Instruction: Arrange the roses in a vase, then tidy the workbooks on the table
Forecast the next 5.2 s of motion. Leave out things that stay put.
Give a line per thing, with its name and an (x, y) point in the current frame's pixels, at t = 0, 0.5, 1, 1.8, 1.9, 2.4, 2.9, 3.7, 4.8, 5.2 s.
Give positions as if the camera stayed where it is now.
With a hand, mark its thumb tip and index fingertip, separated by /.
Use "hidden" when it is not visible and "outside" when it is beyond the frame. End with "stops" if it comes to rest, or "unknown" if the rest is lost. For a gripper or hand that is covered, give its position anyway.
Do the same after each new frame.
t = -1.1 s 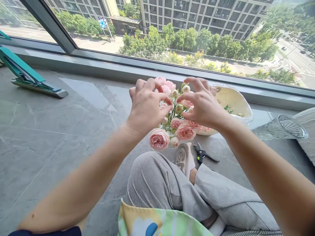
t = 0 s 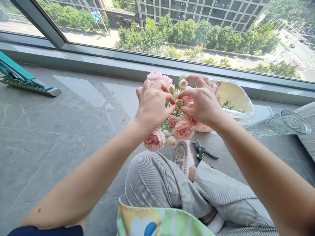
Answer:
left hand: (177, 103)/(174, 105) (173, 102)/(171, 105) (169, 98)/(169, 102) (166, 98)/(173, 98) (169, 100)/(174, 101) (176, 101)/(176, 104) (175, 103)/(177, 106) (176, 103)/(178, 106) (180, 102)/(176, 103) (180, 102)/(178, 105)
right hand: (182, 103)/(177, 100) (181, 103)/(178, 102) (182, 105)/(177, 103) (176, 108)/(178, 104) (178, 106)/(178, 104) (181, 106)/(178, 104) (181, 105)/(178, 104) (179, 105)/(179, 104) (182, 98)/(179, 101) (184, 96)/(180, 98)

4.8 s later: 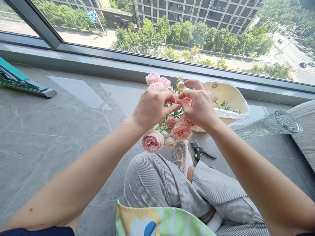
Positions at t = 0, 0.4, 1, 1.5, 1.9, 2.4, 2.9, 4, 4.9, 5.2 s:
left hand: (178, 104)/(174, 104) (178, 104)/(176, 106) (177, 103)/(175, 106) (174, 97)/(173, 100) (227, 86)/(233, 86) (228, 80)/(231, 77) (170, 95)/(170, 92) (176, 106)/(173, 103) stops
right hand: (180, 99)/(177, 102) (182, 98)/(178, 100) (183, 102)/(180, 103) (199, 93)/(194, 95) (254, 85)/(248, 86) (236, 98)/(236, 97) (193, 103)/(192, 104) (177, 104)/(176, 104) (186, 99)/(183, 100) (226, 84)/(223, 82)

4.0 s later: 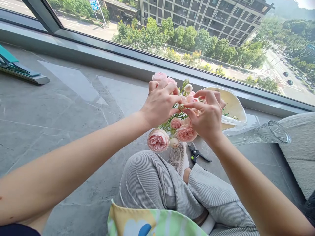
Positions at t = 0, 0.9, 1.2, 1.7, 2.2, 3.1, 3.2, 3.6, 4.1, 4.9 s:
left hand: (183, 108)/(179, 105) (182, 107)/(180, 104) (181, 109)/(180, 103) (178, 103)/(175, 104) (181, 101)/(177, 102) (183, 103)/(177, 104) (183, 103)/(177, 105) (182, 104)/(177, 106) (180, 102)/(175, 104) (174, 100)/(171, 103)
right hand: (185, 106)/(182, 106) (195, 102)/(191, 103) (231, 92)/(228, 90) (198, 104)/(194, 101) (183, 107)/(184, 104) (182, 107)/(183, 108) (181, 107)/(183, 108) (182, 107)/(181, 107) (182, 108)/(180, 105) (185, 109)/(186, 107)

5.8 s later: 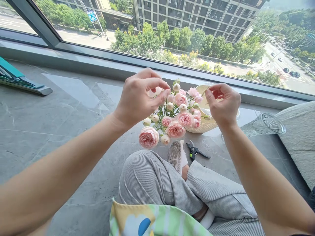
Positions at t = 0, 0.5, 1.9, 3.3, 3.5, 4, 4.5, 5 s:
left hand: (169, 92)/(170, 92) (171, 97)/(172, 94) (211, 151)/(213, 125) (204, 149)/(207, 125) (203, 150)/(207, 126) (205, 151)/(206, 135) (204, 151)/(205, 144) (185, 160)/(185, 158)
right hand: (207, 92)/(205, 92) (212, 106)/(210, 103) (223, 133)/(233, 114) (214, 137)/(219, 117) (212, 138)/(214, 118) (208, 140)/(210, 121) (205, 143)/(207, 122) (198, 150)/(195, 139)

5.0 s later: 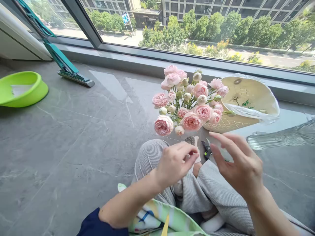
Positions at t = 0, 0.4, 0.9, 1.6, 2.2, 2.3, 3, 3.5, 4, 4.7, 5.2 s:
left hand: (198, 154)/(198, 153) (177, 137)/(172, 134) (177, 135)/(174, 135) (173, 130)/(170, 134) (174, 130)/(166, 136) (174, 129)/(166, 136) (175, 129)/(166, 136) (168, 130)/(166, 132) (176, 138)/(174, 136) (182, 134)/(177, 138) (185, 134)/(177, 136)
right hand: (214, 146)/(212, 133) (185, 139)/(187, 129) (181, 133)/(180, 127) (181, 134)/(180, 131) (180, 135)/(180, 132) (179, 136)/(178, 132) (179, 134)/(178, 133) (177, 135)/(178, 128) (188, 133)/(183, 129) (188, 132)/(186, 131) (188, 135)/(190, 133)

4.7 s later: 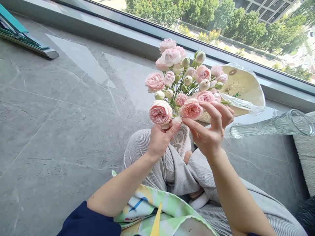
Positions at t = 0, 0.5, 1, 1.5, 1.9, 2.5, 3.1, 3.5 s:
small white rose petals: hidden hidden hidden (181, 141) (186, 136) (214, 121) hidden hidden
left hand: (180, 123)/(174, 127) (183, 124)/(174, 126) (181, 121)/(175, 125) (175, 132)/(181, 132) (179, 137)/(188, 131) (180, 138)/(189, 123) (182, 144)/(187, 138) (156, 143)/(157, 137)
right hand: (187, 121)/(186, 119) (186, 125)/(189, 122) (196, 122)/(194, 121) (191, 141)/(190, 141) (188, 148)/(184, 149) (213, 124)/(219, 124) (232, 94)/(231, 85) (197, 118)/(189, 111)

